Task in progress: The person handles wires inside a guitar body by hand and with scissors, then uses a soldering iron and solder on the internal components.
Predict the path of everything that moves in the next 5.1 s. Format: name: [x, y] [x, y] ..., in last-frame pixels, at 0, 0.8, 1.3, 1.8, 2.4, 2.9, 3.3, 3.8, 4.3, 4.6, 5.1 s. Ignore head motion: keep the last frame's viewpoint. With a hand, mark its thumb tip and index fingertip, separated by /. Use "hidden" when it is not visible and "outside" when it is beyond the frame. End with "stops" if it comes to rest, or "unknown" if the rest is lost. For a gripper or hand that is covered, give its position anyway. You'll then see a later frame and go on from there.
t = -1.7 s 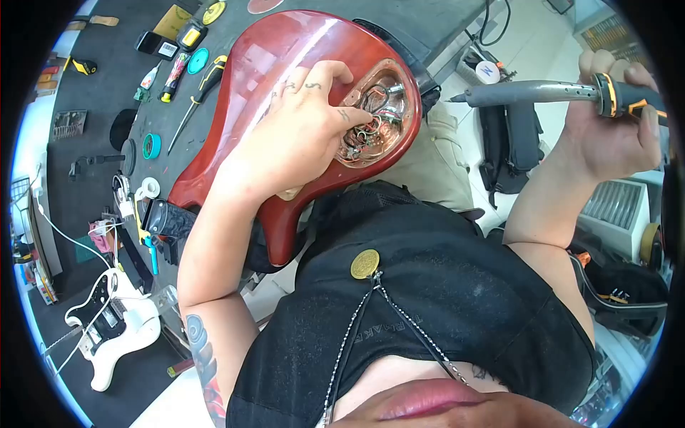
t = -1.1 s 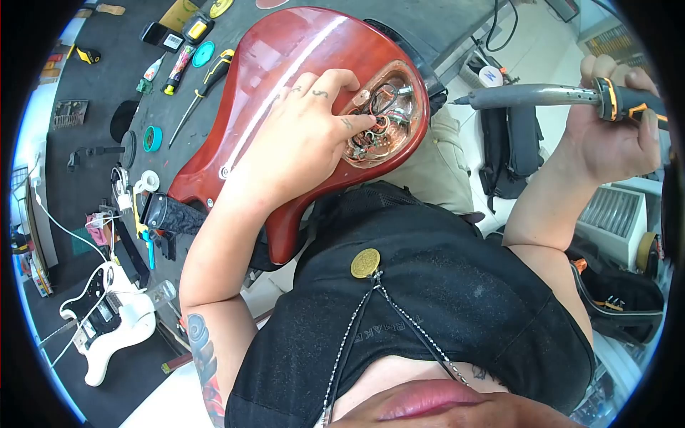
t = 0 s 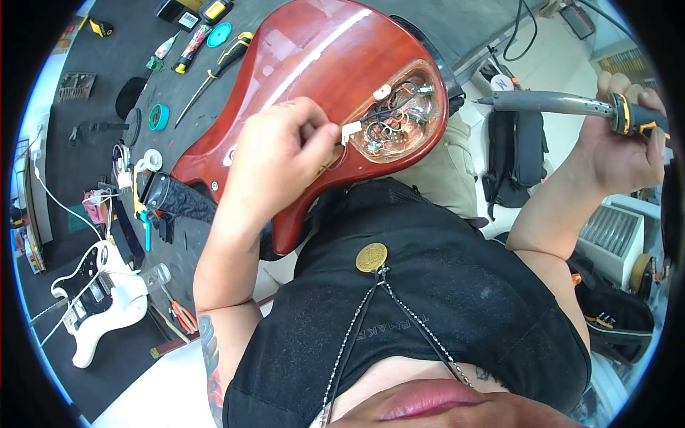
soldering iron: [580, 105] hidden hidden hidden [60, 90] hidden hidden hidden hidden hidden hidden
left hand: [329, 132]/[320, 134] [231, 122]/[219, 131] [207, 135]/[199, 140] unknown

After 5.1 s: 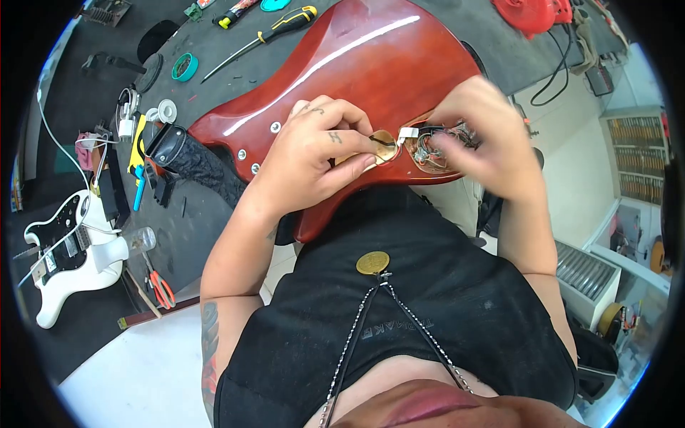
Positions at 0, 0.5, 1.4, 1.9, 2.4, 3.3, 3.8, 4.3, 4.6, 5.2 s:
thin wires with white connector: [406, 133] [399, 133] [433, 133] [437, 116] [433, 117] [426, 118] [424, 117] [419, 127] [421, 120] [421, 117]
left hand: [365, 161]/[370, 151] [378, 142]/[380, 131] [423, 148]/[425, 139] [420, 128]/[411, 125] [407, 124]/[398, 123] [414, 116]/[414, 117] [410, 116]/[410, 120] stops
right hand: [441, 132]/[443, 116] [404, 141]/[413, 138] [443, 145]/[449, 142] [435, 127]/[433, 119] [560, 57]/[561, 51] [435, 115]/[432, 106] [432, 114]/[431, 105] [478, 74]/[476, 62] [558, 53]/[560, 59] [431, 121]/[430, 107]

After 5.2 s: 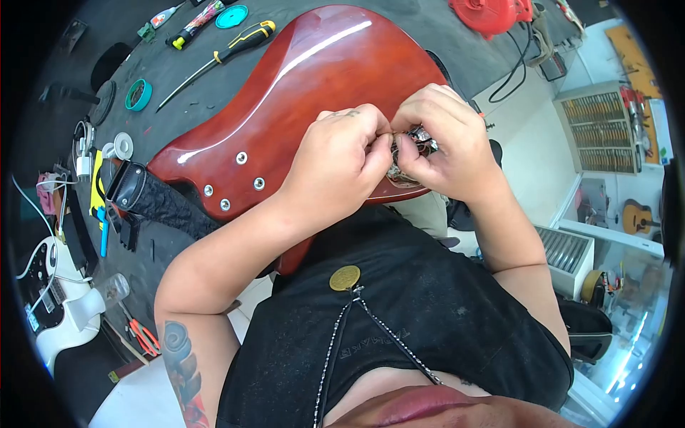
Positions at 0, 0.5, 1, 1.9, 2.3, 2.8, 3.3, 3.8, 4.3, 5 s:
left hand: [385, 139]/[382, 137] [384, 143]/[374, 146] [387, 143]/[385, 142] [381, 150]/[383, 146] [382, 154]/[384, 152] [382, 151]/[383, 149] [380, 146]/[379, 144] [382, 147]/[384, 143] [383, 152]/[387, 144] [377, 151]/[382, 146]
right hand: [406, 138]/[406, 126] [403, 135]/[406, 130] [539, 67]/[536, 64] [399, 150]/[400, 114] [401, 149]/[400, 111] [402, 146]/[404, 123] [534, 98]/[539, 79] [512, 92]/[519, 70] [402, 152]/[406, 128] [399, 151]/[406, 122]

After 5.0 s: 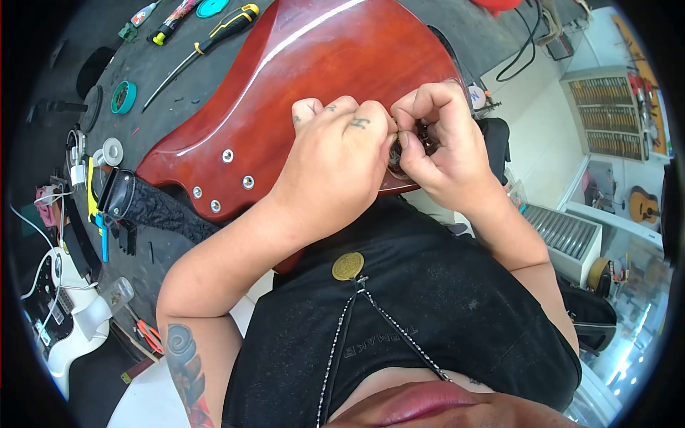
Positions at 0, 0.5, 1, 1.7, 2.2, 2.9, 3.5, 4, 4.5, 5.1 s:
thin wires with white connector: [397, 134] [395, 130] [398, 132] [395, 125] [395, 132] [394, 118] [393, 123] [382, 125] [404, 125] [389, 118]
left hand: [374, 141]/[379, 135] [378, 137]/[381, 131] [377, 141]/[382, 134] [379, 136]/[376, 132] [376, 140]/[378, 137] [379, 135]/[374, 133] [376, 130]/[377, 125] [368, 109]/[371, 103] [372, 122]/[379, 116] [351, 98]/[362, 89]
right hand: [399, 139]/[406, 107] [403, 130]/[414, 90] [401, 130]/[406, 101] [401, 130]/[408, 91] [402, 140]/[402, 103] [436, 119]/[437, 106] [499, 89]/[494, 81] [454, 85]/[453, 84] [455, 92]/[454, 91] [467, 85]/[465, 86]

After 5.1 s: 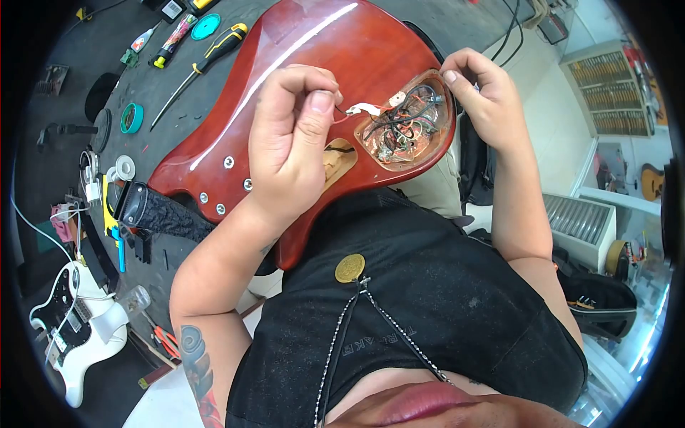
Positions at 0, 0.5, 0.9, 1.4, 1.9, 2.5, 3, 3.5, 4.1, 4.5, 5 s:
thin wires with white connector: [361, 109] [365, 113] [365, 117] [370, 117] [375, 117] [383, 116] hidden hidden hidden hidden hidden
left hand: [323, 96]/[332, 87] [341, 96]/[352, 96] [346, 100]/[359, 107] [362, 112]/[365, 116] [366, 121]/[360, 118] [374, 123]/[371, 116] [378, 117]/[372, 111] [386, 146]/[384, 122] [388, 141]/[383, 124] [381, 163]/[377, 144] [386, 170]/[381, 152]
right hand: [447, 72]/[445, 73] [410, 101]/[411, 91] [370, 93]/[364, 73] [382, 105]/[382, 94] [411, 98]/[409, 100] [394, 120]/[387, 107] [444, 38]/[440, 38] [172, 93]/[171, 77] [159, 326]/[153, 319] [175, 333]/[169, 323] [163, 326]/[162, 315]

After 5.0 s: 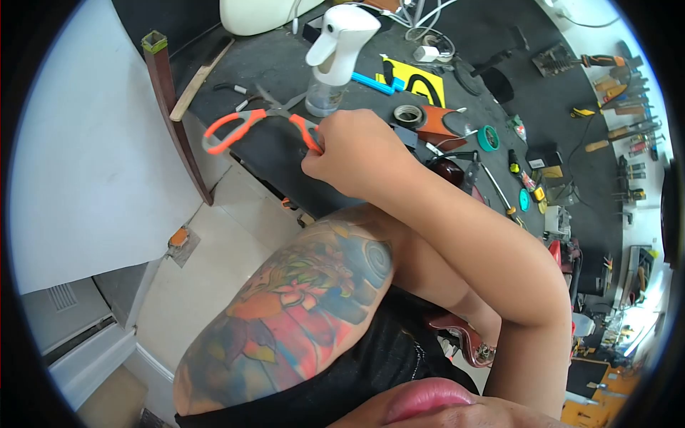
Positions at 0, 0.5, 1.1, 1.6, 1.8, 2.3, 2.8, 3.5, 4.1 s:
orange-handled scissors: [268, 120] [472, 190] [515, 340] [511, 352] [507, 358] [502, 366] [492, 360] [488, 359] [497, 361]
left hand: [488, 353]/[488, 345] [508, 343]/[510, 335] [506, 336]/[503, 333] [507, 335]/[503, 333] [508, 333]/[504, 332] stops
right hand: [320, 160]/[334, 160] [509, 260]/[519, 254] [511, 354]/[511, 358] [500, 356]/[505, 358] [496, 360]/[501, 358] [493, 388]/[473, 379] [477, 383]/[465, 371] [465, 380]/[464, 370] [483, 381]/[469, 373]

